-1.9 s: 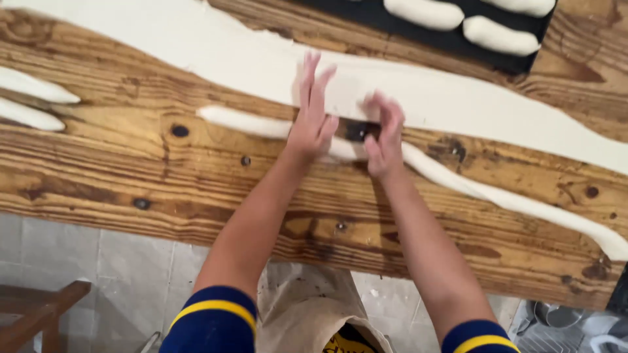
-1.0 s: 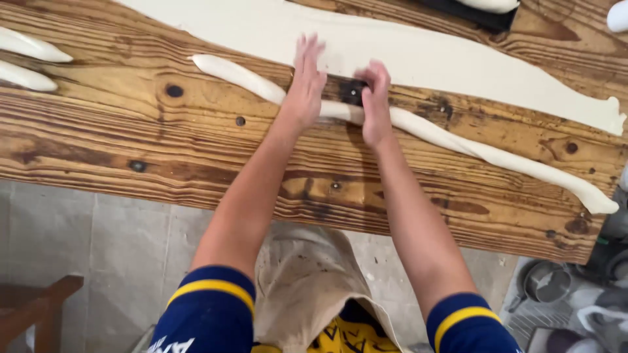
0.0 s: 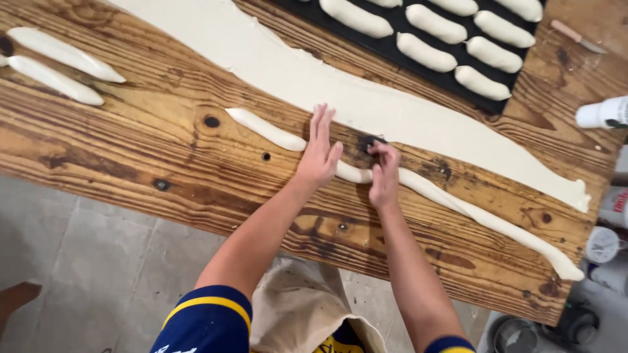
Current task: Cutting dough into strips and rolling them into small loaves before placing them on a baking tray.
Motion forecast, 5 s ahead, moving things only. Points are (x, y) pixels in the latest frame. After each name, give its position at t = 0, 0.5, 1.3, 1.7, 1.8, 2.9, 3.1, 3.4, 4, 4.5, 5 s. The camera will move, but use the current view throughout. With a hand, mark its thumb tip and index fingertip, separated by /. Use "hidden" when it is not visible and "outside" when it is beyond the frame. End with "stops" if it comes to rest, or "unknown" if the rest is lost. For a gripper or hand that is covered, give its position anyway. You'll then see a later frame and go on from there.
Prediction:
long dough rope: (410, 180) (478, 210) (486, 216) (486, 216) (486, 216) (499, 216) (488, 222) (488, 241) (488, 226) (495, 205) (487, 229)
small curved dough loaf: hidden (346, 185) (238, 159) (228, 163) stops
left hand: (340, 145)/(335, 112) (336, 198)/(346, 174) (232, 165)/(230, 142) (335, 189)/(346, 166) (413, 198)/(430, 181) (497, 181)/(503, 152) (488, 192)/(492, 169) (477, 236)/(473, 203) (490, 209)/(483, 187) (497, 169)/(495, 142) (493, 211)/(489, 179)
right hand: (379, 165)/(378, 148) (354, 202)/(359, 184) (328, 209)/(326, 196) (464, 253)/(464, 242) (509, 255)/(508, 241) (523, 196)/(517, 174) (523, 200)/(517, 179) (506, 244)/(493, 218) (528, 214)/(516, 193) (534, 188)/(543, 169) (507, 215)/(510, 193)

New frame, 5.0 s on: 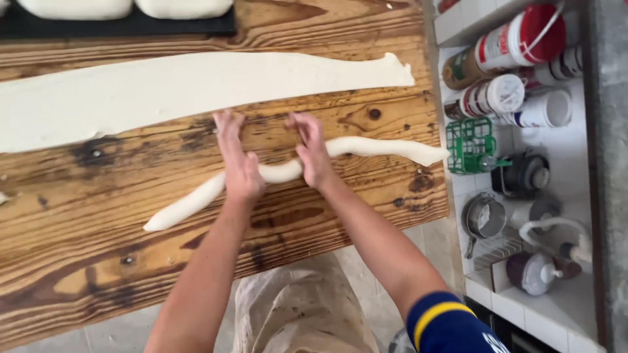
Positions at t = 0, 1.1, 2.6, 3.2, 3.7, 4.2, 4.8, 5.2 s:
long dough rope: (296, 169) (397, 146) (390, 147) (369, 169) (372, 174) (384, 176) (387, 181) (394, 144)
small dough loaf: hidden (287, 148) (260, 166) stops
left hand: (255, 155)/(244, 117) (286, 175)/(268, 146) (365, 157)/(358, 121) (355, 190)/(352, 163) (355, 213)/(351, 184) (387, 152)/(388, 125) (396, 166)/(397, 140) (404, 110)/(397, 85)
right hand: (296, 144)/(295, 116) (304, 179)/(299, 155) (409, 159)/(411, 138) (373, 186)/(367, 164) (393, 193)/(385, 171) (430, 130)/(407, 118) (444, 153)/(420, 138) (442, 112)/(418, 100)

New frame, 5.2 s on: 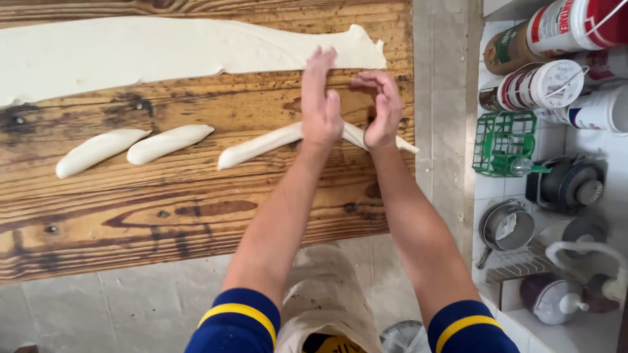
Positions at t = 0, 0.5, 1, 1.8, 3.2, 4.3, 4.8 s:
long dough rope: (319, 130) (322, 177) (320, 146) (332, 159) hidden hidden hidden
lump of scrap dough: hidden hidden hidden hidden (273, 283) outside outside
left hand: (333, 89)/(335, 56) (334, 163)/(338, 132) (316, 111)/(327, 78) (309, 141)/(308, 111) (263, 242)/(271, 245) outside outside
right hand: (381, 95)/(362, 77) (376, 151)/(350, 135) (369, 126)/(348, 113) (361, 126)/(348, 110) (272, 315)/(263, 300) outside outside

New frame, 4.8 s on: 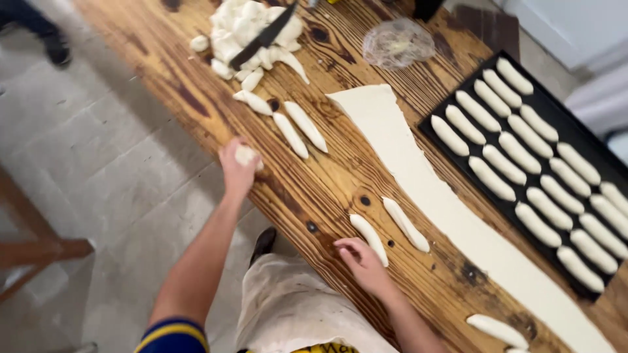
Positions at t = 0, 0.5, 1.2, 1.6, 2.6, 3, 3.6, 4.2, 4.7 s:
lump of scrap dough: (247, 157) (215, 103) stops
left hand: (259, 159)/(245, 141) (300, 151)/(305, 143) (365, 241)/(380, 215) (357, 250)/(370, 228) unknown
right hand: (342, 253)/(333, 247) (364, 260)/(379, 251) (360, 240)/(378, 221) (356, 250)/(367, 233) unknown

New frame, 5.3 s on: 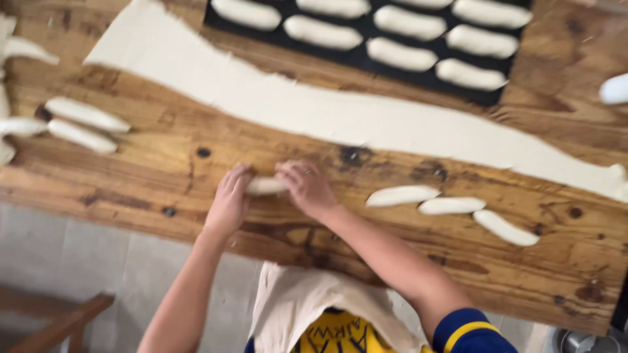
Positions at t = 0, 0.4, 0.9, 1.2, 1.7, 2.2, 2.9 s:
small tapered dough loaf: (265, 184) (364, 38) hidden hidden hidden outside outside
small plump dough loaf: (402, 196) (402, 196) (402, 196) (402, 196) (401, 198) (365, 206) (357, 199)
left hand: (250, 198)/(255, 172) (340, 74)/(346, 52) unknown
right hand: (286, 187)/(277, 175) (378, 48)/(379, 31) unknown

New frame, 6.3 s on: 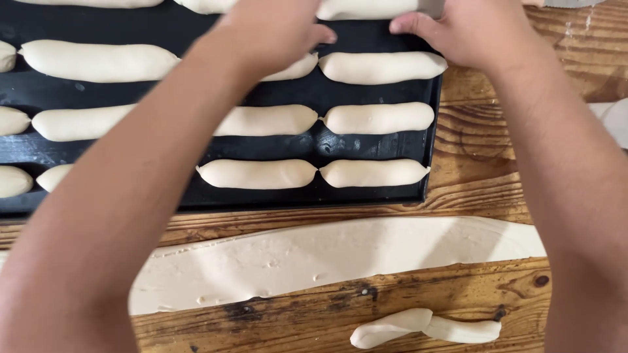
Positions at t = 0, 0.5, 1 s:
left hand: (325, 34)/(304, 23) (237, 78)/(236, 34) outside
right hand: (390, 23)/outside (318, 67)/(304, 29) outside

